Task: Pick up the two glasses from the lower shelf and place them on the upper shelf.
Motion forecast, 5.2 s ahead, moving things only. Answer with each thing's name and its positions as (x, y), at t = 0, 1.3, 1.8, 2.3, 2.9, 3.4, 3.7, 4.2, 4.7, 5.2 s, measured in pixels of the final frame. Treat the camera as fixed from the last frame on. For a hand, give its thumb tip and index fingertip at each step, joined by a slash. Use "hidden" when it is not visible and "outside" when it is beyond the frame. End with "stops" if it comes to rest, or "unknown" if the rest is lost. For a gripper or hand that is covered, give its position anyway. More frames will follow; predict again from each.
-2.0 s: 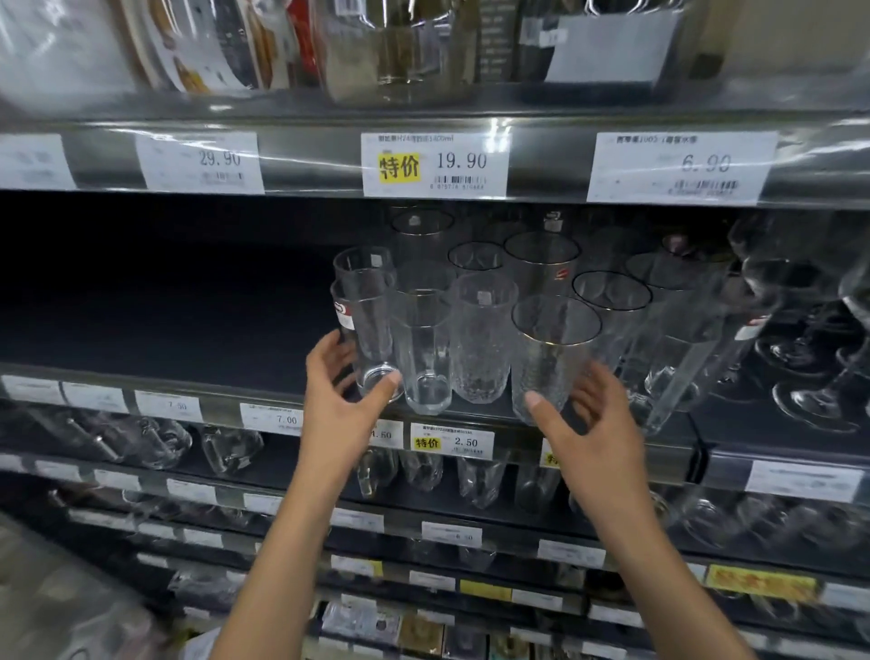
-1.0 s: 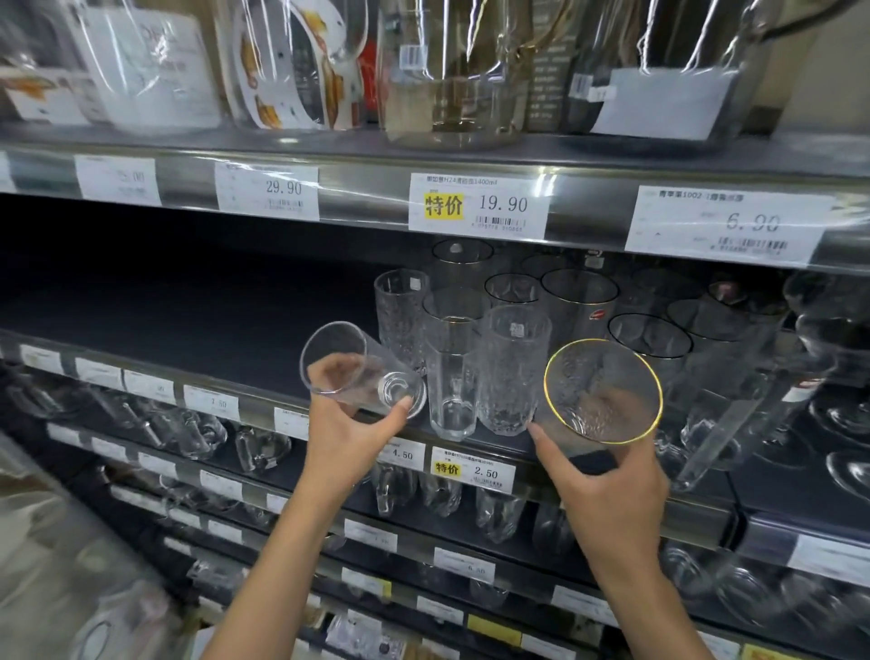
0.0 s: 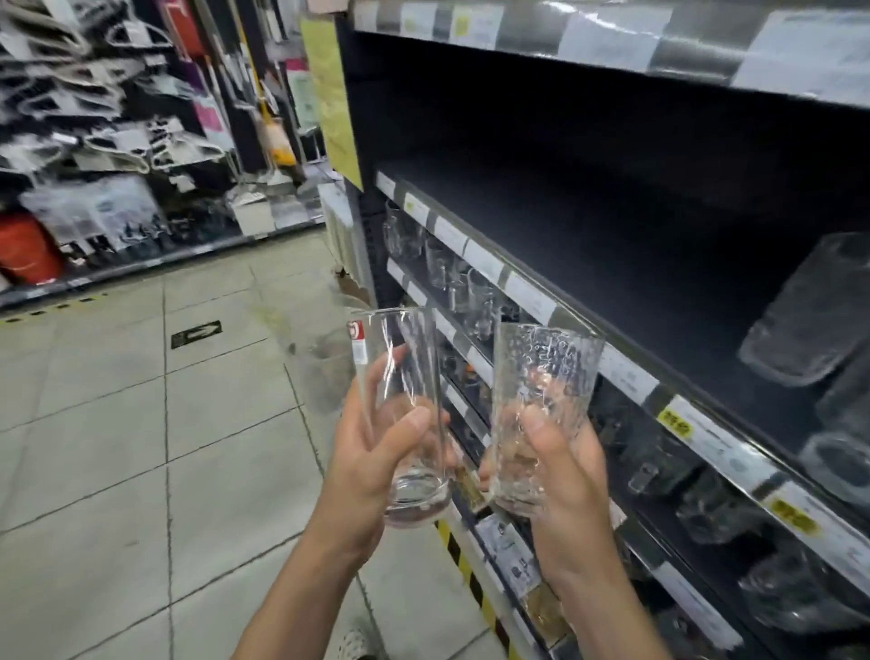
smooth clear glass with red sticker: (402, 415) (347, 143) (409, 118) (432, 124) (483, 119) (511, 109) (518, 108) (523, 106) (525, 106) (531, 107)
tapered textured glass with gold rim: (540, 419) (385, 139) (437, 132) (472, 139) (510, 131) (532, 121) stops
left hand: (436, 414)/(408, 345) (352, 125)/(370, 138) (418, 128)/(421, 116) (437, 137)/(444, 120) (482, 136)/(482, 123) (509, 130)/(507, 118) (514, 132)/(513, 119) (516, 137)/(515, 118) (516, 138)/(514, 123) (524, 138)/(518, 123)
right hand: (517, 418)/(522, 379) (372, 132)/(408, 135) (422, 141)/(452, 129) (455, 151)/(491, 139) (490, 151)/(526, 138) (514, 144)/(546, 131) (520, 139)/(552, 127) (523, 143)/(558, 133) (523, 148)/(553, 139) (524, 148)/(544, 144)

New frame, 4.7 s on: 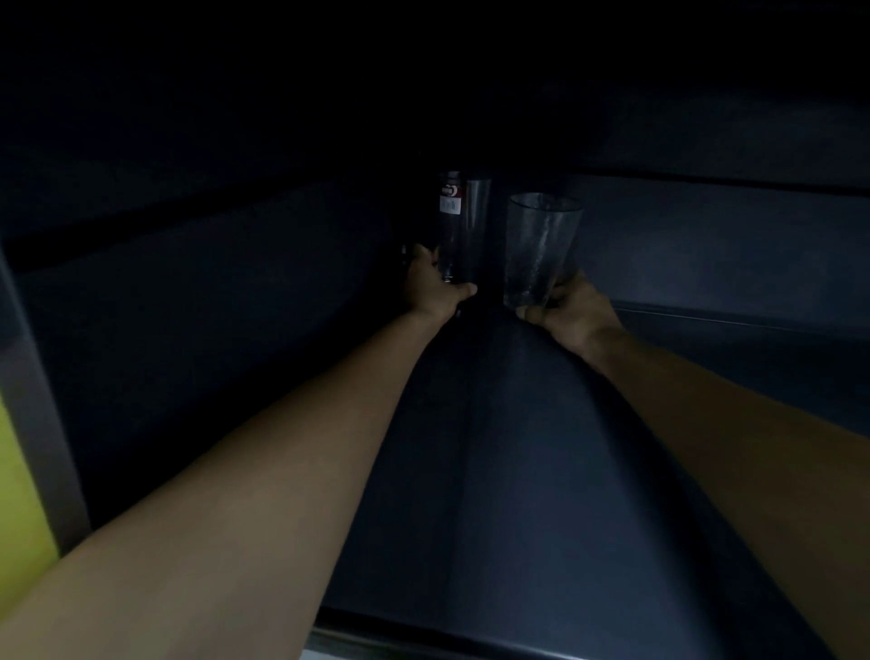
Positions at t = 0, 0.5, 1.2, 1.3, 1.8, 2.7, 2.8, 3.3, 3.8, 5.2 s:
left hand: (471, 291)/(437, 262) (482, 286)/(432, 260) (472, 287)/(438, 268) (467, 291)/(429, 266) (465, 328)/(481, 323) unknown
right hand: (512, 308)/(544, 279) (514, 308)/(529, 291) (511, 306)/(538, 284) (511, 307)/(540, 287) (588, 364)/(589, 360) unknown

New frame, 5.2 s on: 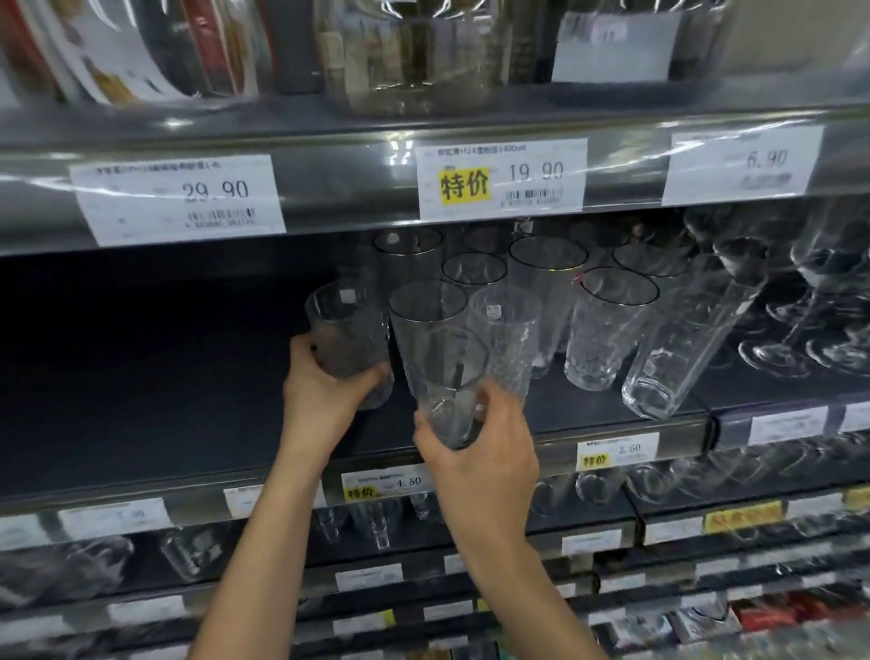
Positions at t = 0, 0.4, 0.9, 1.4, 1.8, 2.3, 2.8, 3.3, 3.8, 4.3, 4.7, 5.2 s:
straight bark-textured glass: (351, 344) (273, 400) outside outside outside outside outside outside outside outside (26, 274) (45, 269)
clear faceted glass: (450, 385) (454, 398) (231, 622) outside outside outside outside outside outside (36, 288) (81, 271) (83, 268)
left hand: (388, 365)/(336, 334) (333, 398)/(250, 381) outside outside outside outside outside outside outside outside (29, 279)/(32, 279) (42, 278)/(50, 274)
right hand: (414, 413)/(466, 382) (404, 434)/(453, 390) (195, 610)/(197, 538) outside outside outside outside outside outside/(39, 305) (30, 302)/(92, 287) (72, 282)/(127, 266) (89, 287)/(137, 269)

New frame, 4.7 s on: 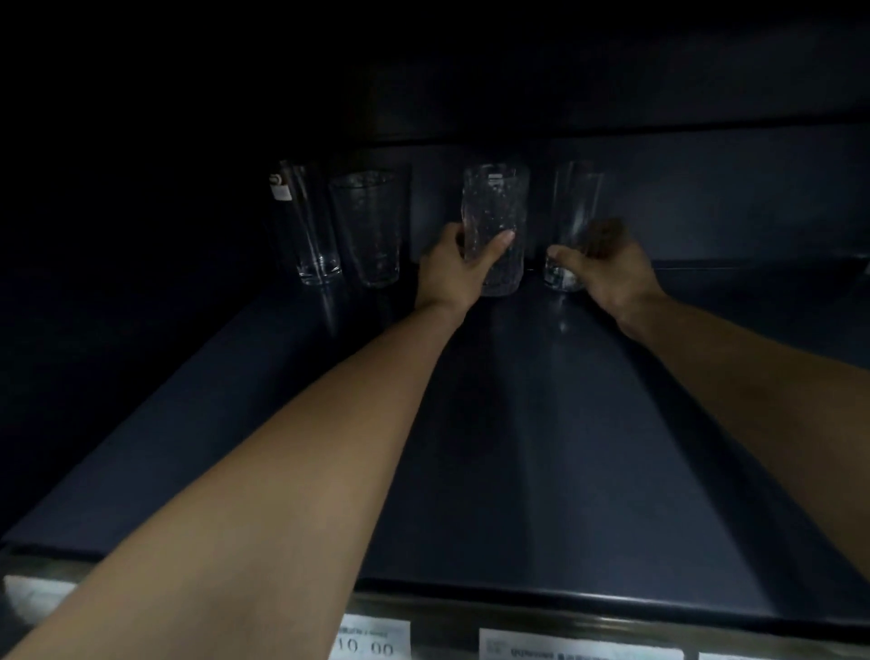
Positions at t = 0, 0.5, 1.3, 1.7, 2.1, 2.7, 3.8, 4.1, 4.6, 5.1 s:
straight bark-textured glass: (493, 229) (502, 225) (511, 225) stops
left hand: (506, 234)/(478, 237) (507, 235)/(484, 235) (515, 255)/(485, 246) (517, 255)/(484, 246) (512, 254)/(479, 245) (528, 322)/(513, 322) unknown
right hand: (546, 243)/(577, 231) (548, 253)/(586, 236) (558, 257)/(591, 236) (557, 254)/(587, 239) (570, 250)/(603, 238) (730, 389)/(716, 380) unknown

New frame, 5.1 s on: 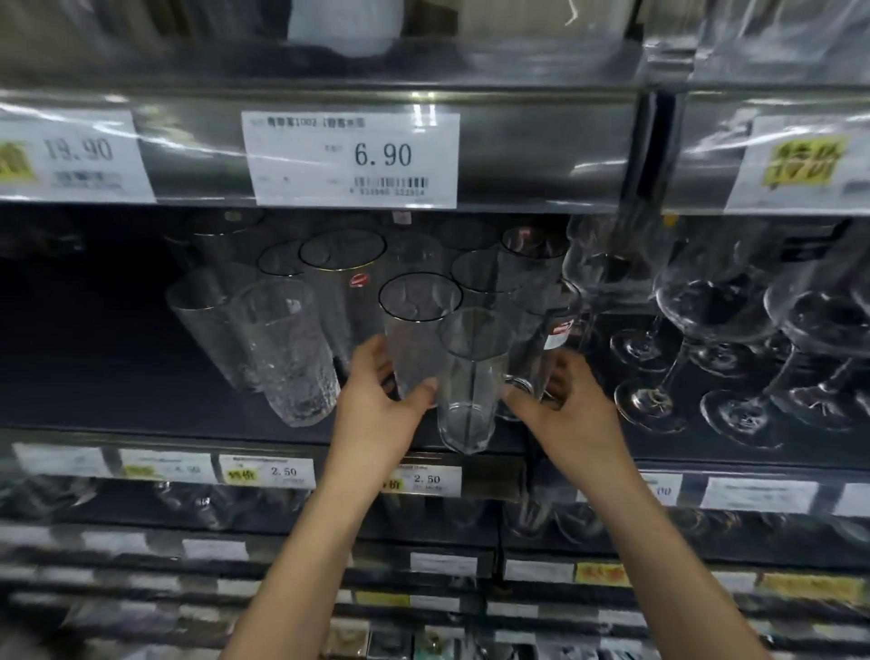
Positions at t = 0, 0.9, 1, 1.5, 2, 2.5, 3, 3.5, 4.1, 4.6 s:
dimpled glass with gold rim: (419, 337) (402, 339) (401, 338) (384, 340) (365, 349) (328, 370) (316, 563) outside outside outside
tall clear glass with red sticker: (541, 351) (539, 349) (539, 348) (540, 350) (558, 356) (611, 359) (552, 485) outside outside outside
left hand: (436, 380)/(396, 332) (442, 382)/(380, 343) (447, 379)/(377, 341) (426, 384)/(354, 340) (429, 397)/(354, 337) (419, 424)/(314, 360) (350, 630)/(306, 470) outside unknown
right hand: (498, 387)/(526, 351) (500, 384)/(534, 348) (499, 382)/(536, 348) (497, 384)/(534, 348) (509, 398)/(548, 354) (554, 422)/(608, 362) (568, 578)/(491, 409) outside/(82, 581) outside outside

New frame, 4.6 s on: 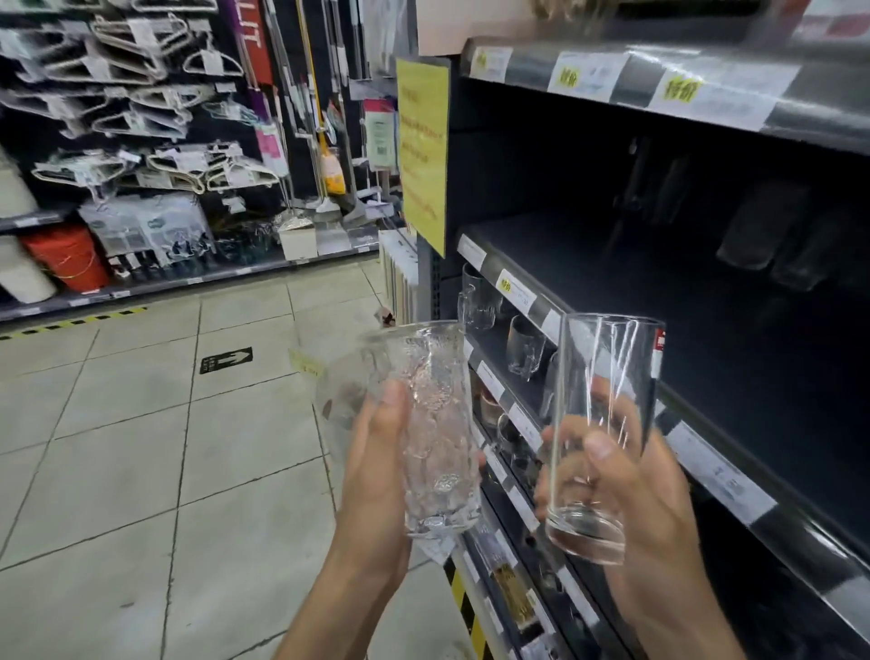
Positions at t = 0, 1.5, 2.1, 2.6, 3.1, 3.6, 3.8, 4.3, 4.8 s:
dimpled glass with gold rim: (427, 429) (565, 252) (641, 276) (658, 280) (663, 281) (681, 288) (706, 298) (781, 309) (844, 303)
tall clear glass with red sticker: (602, 435) (632, 295) (766, 340) (773, 343) (770, 340) (808, 353) (842, 363) outside outside
left hand: (386, 384)/(411, 370) (567, 211)/(603, 247) (659, 282)/(659, 256) (668, 302)/(673, 259) (673, 309)/(687, 277) (692, 314)/(699, 281) (717, 317)/(734, 283) (780, 339)/(788, 301) (842, 330)/(821, 300)
right hand: (594, 469)/(587, 381) (617, 270)/(647, 291) (720, 323)/(803, 323) (713, 335)/(800, 329) (704, 338)/(791, 327) (736, 346)/(838, 343) (765, 357)/(866, 356) (824, 369)/outside outside

